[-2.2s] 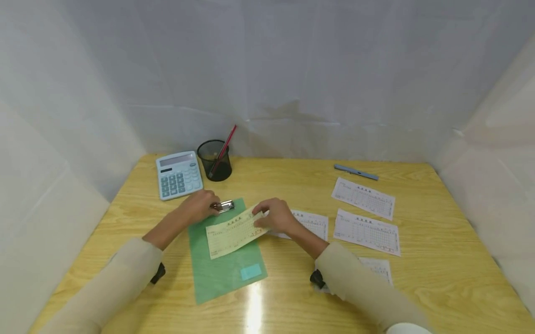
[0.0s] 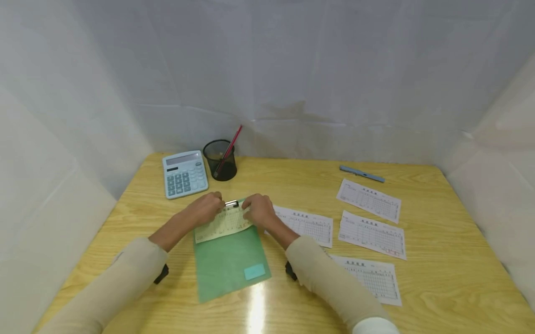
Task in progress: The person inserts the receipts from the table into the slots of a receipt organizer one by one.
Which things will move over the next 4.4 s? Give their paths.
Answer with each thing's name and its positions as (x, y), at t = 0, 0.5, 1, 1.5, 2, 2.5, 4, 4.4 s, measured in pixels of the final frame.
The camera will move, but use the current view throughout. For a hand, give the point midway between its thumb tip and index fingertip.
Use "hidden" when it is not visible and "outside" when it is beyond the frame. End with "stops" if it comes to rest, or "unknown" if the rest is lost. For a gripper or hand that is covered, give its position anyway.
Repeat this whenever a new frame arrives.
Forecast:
white receipt: (302, 226) (302, 226) (302, 226) (302, 226) (302, 226) (300, 227) (304, 209) (291, 208)
right hand: (237, 210) (236, 209) (240, 206) (266, 204) (304, 219) (314, 229) (315, 206) (303, 202)

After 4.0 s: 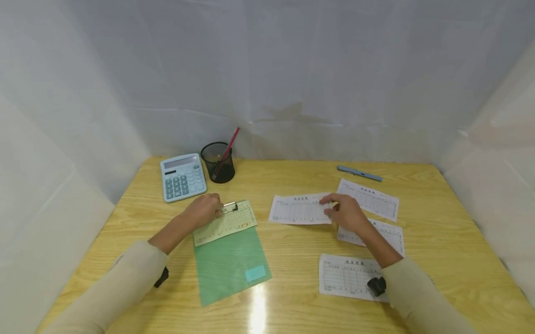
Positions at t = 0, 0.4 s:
white receipt: (301, 209) (288, 207)
right hand: (314, 206) (301, 202)

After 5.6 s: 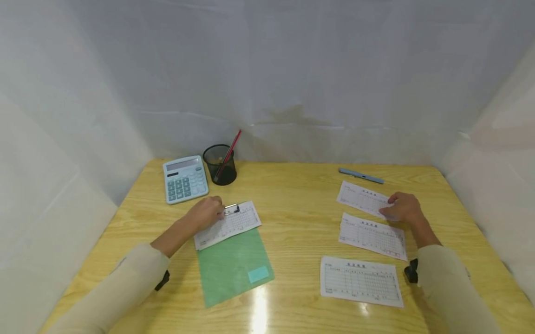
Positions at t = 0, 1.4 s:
white receipt: (369, 201) (357, 195)
right hand: (375, 206) (366, 192)

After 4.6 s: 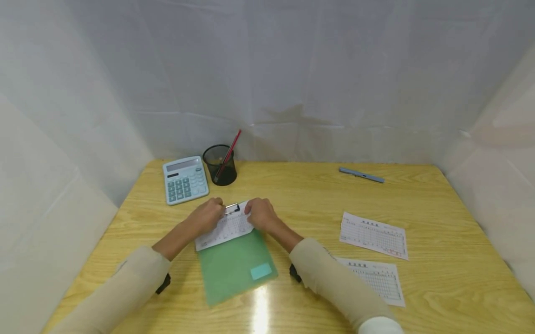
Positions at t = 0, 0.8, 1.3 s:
right hand: (243, 215) (245, 211) (280, 206)

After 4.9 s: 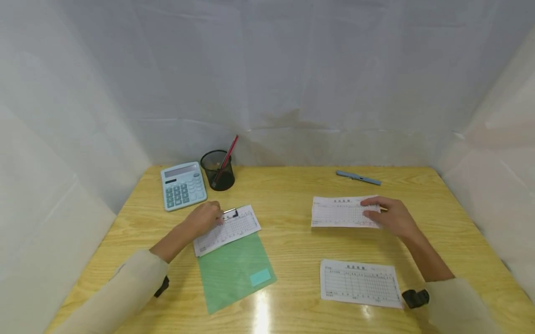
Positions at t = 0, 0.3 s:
white receipt: (345, 212) (313, 212)
right hand: (352, 206) (320, 204)

